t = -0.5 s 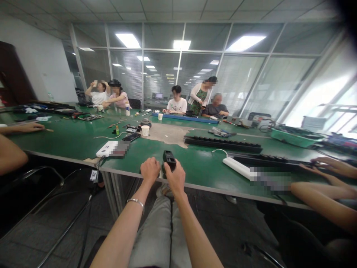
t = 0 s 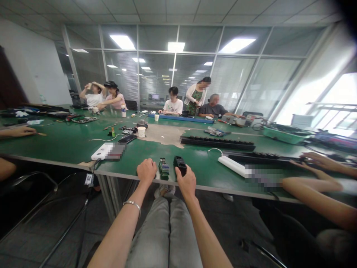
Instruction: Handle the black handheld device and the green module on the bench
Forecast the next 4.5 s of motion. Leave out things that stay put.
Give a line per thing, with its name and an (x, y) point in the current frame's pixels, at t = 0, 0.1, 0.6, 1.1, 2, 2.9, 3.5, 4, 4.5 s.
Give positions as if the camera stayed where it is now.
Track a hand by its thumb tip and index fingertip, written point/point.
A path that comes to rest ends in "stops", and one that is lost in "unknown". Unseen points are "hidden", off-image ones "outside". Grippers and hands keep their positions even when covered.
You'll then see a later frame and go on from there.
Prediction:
black handheld device casing: (180, 165) (180, 166) (179, 166) (179, 159) (165, 163) (165, 165) (163, 165) (176, 159) (179, 167)
right hand: (178, 168)/(184, 165) (178, 170)/(184, 166) (176, 171)/(185, 166) (178, 164)/(183, 160) (162, 169)/(168, 166) (161, 174)/(170, 161) (161, 170)/(167, 165) (173, 163)/(180, 158) (175, 171)/(186, 166)

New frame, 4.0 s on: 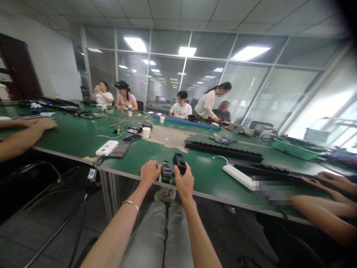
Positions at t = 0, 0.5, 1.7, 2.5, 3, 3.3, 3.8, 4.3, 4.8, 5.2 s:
black handheld device casing: (180, 162) (182, 171) (167, 166) (168, 168) (184, 164) (186, 171) (186, 172) (183, 165) (171, 166) (169, 169)
right hand: (177, 167)/(184, 162) (178, 175)/(189, 170) (164, 168)/(171, 168) (165, 172)/(169, 172) (182, 168)/(186, 165) (184, 176)/(188, 172) (181, 178)/(193, 173) (184, 169)/(186, 167) (168, 169)/(172, 168) (165, 174)/(173, 169)

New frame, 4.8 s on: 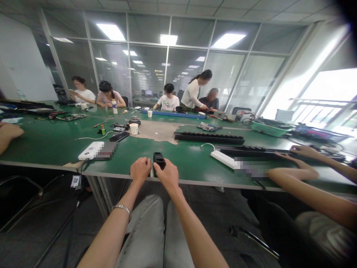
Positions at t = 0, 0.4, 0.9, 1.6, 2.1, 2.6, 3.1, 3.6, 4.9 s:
black handheld device casing: (160, 160) (158, 163) (159, 162) (176, 163) (176, 163) (177, 163) (163, 157) (160, 163) (177, 162)
right hand: (157, 164)/(161, 163) (154, 170)/(163, 163) (157, 168)/(160, 165) (175, 167)/(180, 162) (171, 169)/(183, 163) (176, 167)/(180, 163) (162, 161)/(166, 158) (158, 169)/(163, 167) (176, 166)/(181, 163)

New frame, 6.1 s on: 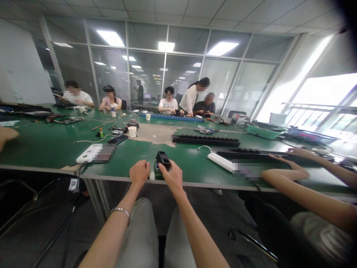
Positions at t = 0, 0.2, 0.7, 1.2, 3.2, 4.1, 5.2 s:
black handheld device casing: (163, 160) (160, 159) (159, 165) (158, 165) hidden (160, 165) (160, 165)
right hand: (162, 164)/(165, 161) (158, 164)/(162, 162) (155, 170)/(162, 167) (156, 171)/(160, 167) unknown

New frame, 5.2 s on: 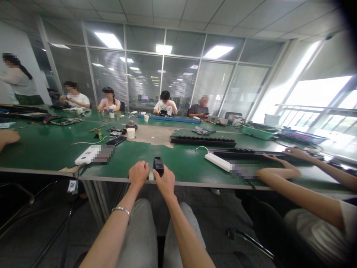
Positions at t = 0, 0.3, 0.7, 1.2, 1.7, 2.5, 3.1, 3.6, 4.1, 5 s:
black handheld device casing: (159, 165) (160, 162) (173, 164) (172, 167) (172, 165) (158, 163) (159, 163) (158, 164) (157, 165) (165, 153)
right hand: (156, 170)/(161, 168) (158, 166)/(160, 164) (171, 167)/(174, 164) (169, 172)/(180, 164) (171, 168)/(174, 165) (156, 167)/(160, 165) (154, 167)/(159, 167) unknown

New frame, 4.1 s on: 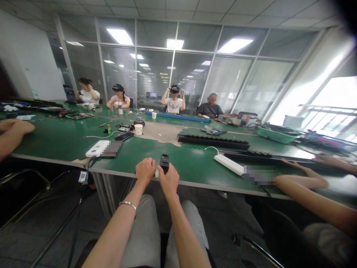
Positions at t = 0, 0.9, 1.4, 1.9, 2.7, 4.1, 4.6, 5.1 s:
black handheld device casing: (165, 162) (173, 151) (181, 164) (180, 165) (168, 157) (164, 163) (166, 159) (179, 163)
right hand: (161, 166)/(165, 166) (172, 156)/(175, 152) (179, 166)/(183, 165) (176, 170)/(186, 164) (168, 161)/(170, 158) (159, 167)/(166, 166) (161, 162)/(165, 163) (177, 165)/(180, 163)

